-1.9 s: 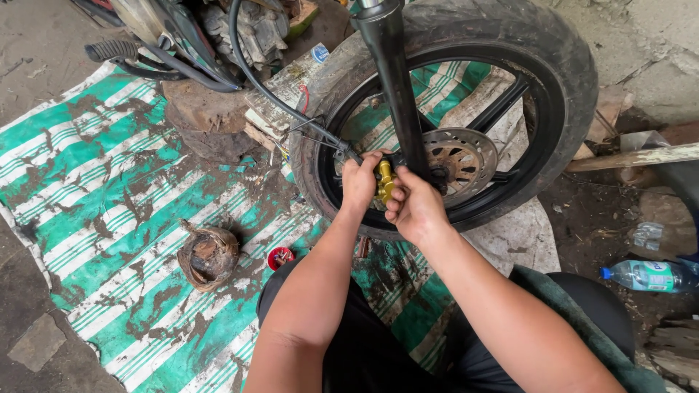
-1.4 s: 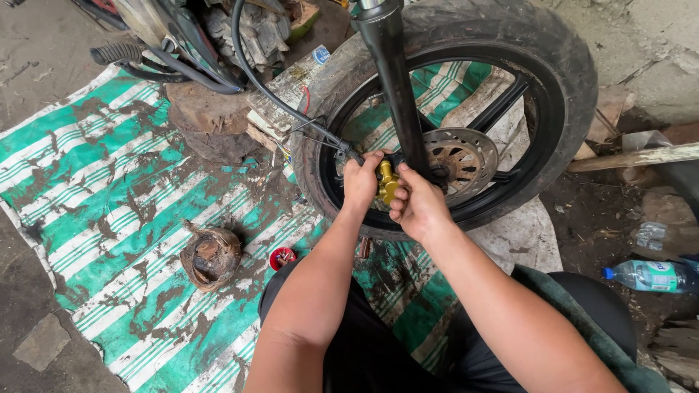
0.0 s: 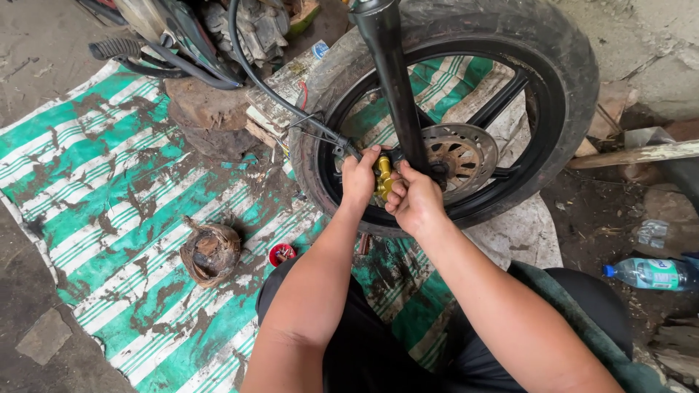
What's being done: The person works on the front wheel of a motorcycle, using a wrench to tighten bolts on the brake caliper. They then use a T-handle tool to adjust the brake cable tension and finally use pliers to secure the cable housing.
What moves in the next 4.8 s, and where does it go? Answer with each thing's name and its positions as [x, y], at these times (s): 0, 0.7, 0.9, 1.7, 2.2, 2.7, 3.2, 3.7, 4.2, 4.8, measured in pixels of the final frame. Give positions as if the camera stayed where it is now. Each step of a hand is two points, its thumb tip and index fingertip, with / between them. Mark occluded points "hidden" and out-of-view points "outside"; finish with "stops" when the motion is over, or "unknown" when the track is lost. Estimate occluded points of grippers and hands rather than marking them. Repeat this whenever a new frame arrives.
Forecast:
metal mounting bolt: hidden hidden hidden hidden hidden [364, 217] [383, 229] [412, 199] [413, 195] [411, 191]
left hand: [382, 147]/[386, 151] [251, 223]/[246, 229] [220, 257]/[210, 260] [210, 235]/[202, 227] [272, 202]/[281, 199] [359, 214]/[366, 208] [388, 210]/[381, 206] [397, 197]/[366, 160] [407, 190]/[378, 160] [410, 175]/[381, 160]
right hand: [404, 161]/[395, 176] [328, 260]/[323, 259] [307, 255]/[303, 253] [272, 244]/[277, 247] [304, 231]/[297, 229] [363, 218]/[358, 215] [393, 223]/[393, 209] [414, 210]/[416, 198] [411, 197]/[417, 196] [410, 197]/[419, 197]

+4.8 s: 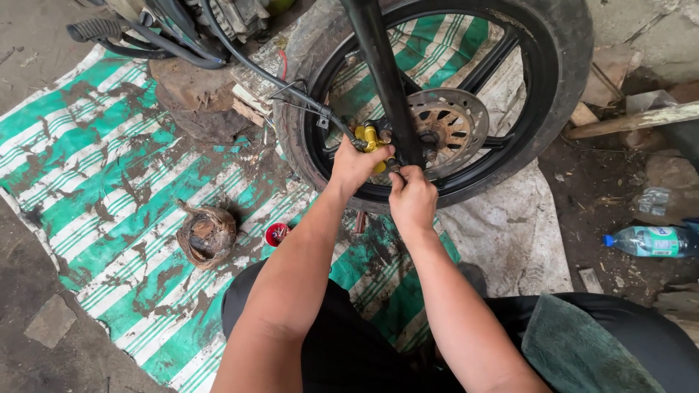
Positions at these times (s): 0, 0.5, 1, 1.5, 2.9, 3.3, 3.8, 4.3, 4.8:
dark green rag: [584, 349] [584, 349] [584, 349] [584, 349] [584, 349] [584, 349] [584, 349] [584, 349] [555, 369]
left hand: [391, 150]/[363, 136] [390, 153]/[363, 138] [386, 149]/[361, 139] [390, 152]/[364, 141] [391, 152]/[365, 140] [389, 152]/[362, 142] [392, 154]/[363, 140] [405, 216]/[387, 225] outside
right hand: [394, 173]/[403, 173] [392, 173]/[401, 175] [393, 169]/[397, 177] [399, 167]/[389, 178] [401, 166]/[389, 173] [399, 170]/[389, 176] [400, 166]/[394, 172] [456, 180]/[449, 174] outside

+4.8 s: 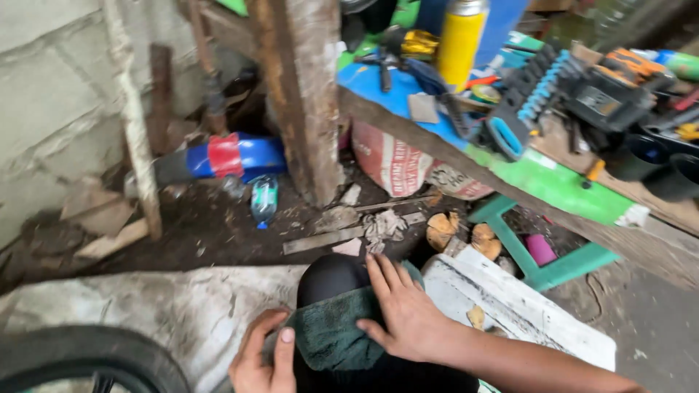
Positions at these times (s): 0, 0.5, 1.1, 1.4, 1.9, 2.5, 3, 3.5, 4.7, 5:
dark green rag: [344, 325] [296, 272] [224, 234] [276, 238] [321, 270] [344, 287] [344, 288] [348, 284] stops
black and blue socket set: [530, 100] [530, 100] [530, 100] [530, 100] [530, 100] [530, 100] [532, 89] [536, 80] [480, 80] [479, 85]
left hand: [286, 329]/[284, 317] [266, 247]/[290, 207] [198, 234]/[242, 216] [272, 244]/[287, 229] [319, 240]/[310, 232] [384, 302]/[362, 261] [384, 302]/[362, 262] [385, 297]/[363, 261] stops
right hand: [357, 324]/[369, 256] [312, 299]/[305, 264] [253, 305]/[237, 235] [303, 247]/[289, 200] [372, 283]/[362, 273] [431, 254]/[424, 247] [469, 133]/[536, 99] [495, 115]/[514, 82] [419, 105]/[435, 82] [508, 91]/[499, 86]

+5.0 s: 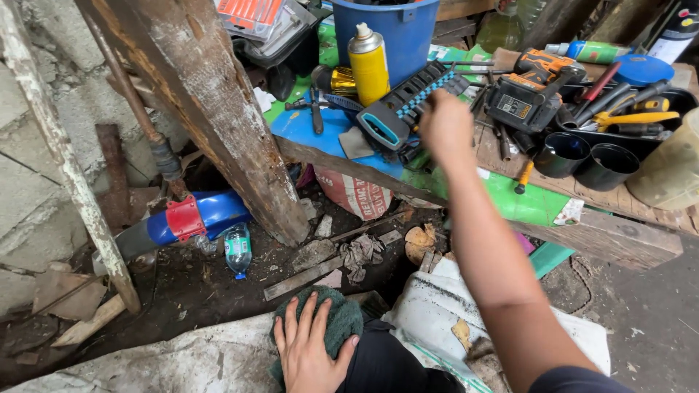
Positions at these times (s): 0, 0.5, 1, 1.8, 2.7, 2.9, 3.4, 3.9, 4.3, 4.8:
T-handle socket wrench: [454, 131] [454, 131] [454, 131] [452, 128] [467, 83] [469, 76] [445, 18] [144, 260] outside outside
left hand: [356, 333]/[329, 300] [354, 331]/[330, 300] [354, 330]/[330, 298] [353, 331]/[329, 299] [355, 324]/[331, 294] [360, 323]/[336, 295] [357, 333]/[329, 298] outside outside outside
right hand: [434, 109]/[426, 106] [455, 113]/[447, 102] [483, 159]/[473, 151] [456, 127]/[464, 135] [470, 73]/[461, 65] [452, 106]/[454, 106] [441, 22]/[447, 16] [111, 266]/[107, 242] outside outside

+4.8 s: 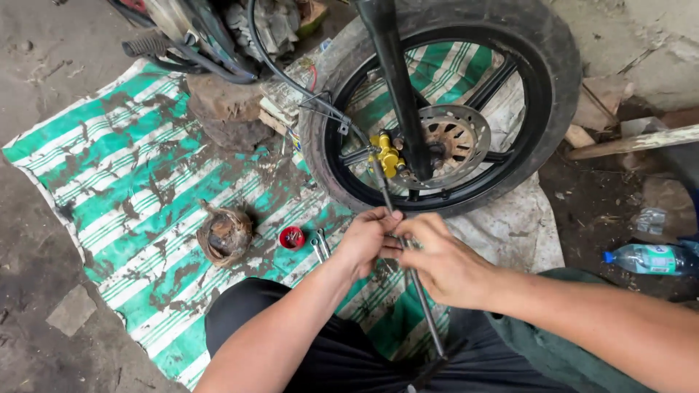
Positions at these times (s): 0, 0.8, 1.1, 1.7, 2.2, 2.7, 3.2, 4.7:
T-handle socket wrench: [410, 262] [426, 268] [426, 263] [425, 257] [422, 256] [416, 260] [420, 258] [423, 264]
left hand: [401, 213]/[402, 221] [416, 219]/[422, 227] [419, 217]/[426, 223] [421, 208]/[419, 218] [417, 225]/[424, 228] [424, 223]/[420, 230] [426, 218]/[418, 227] [426, 240]/[424, 247]
right hand: [415, 260]/[408, 268] [426, 311]/[428, 303] [423, 309]/[426, 303] [426, 292]/[416, 287] [418, 287]/[416, 284] [438, 300]/[437, 301] [429, 347]/[435, 314] [427, 330]/[462, 281]

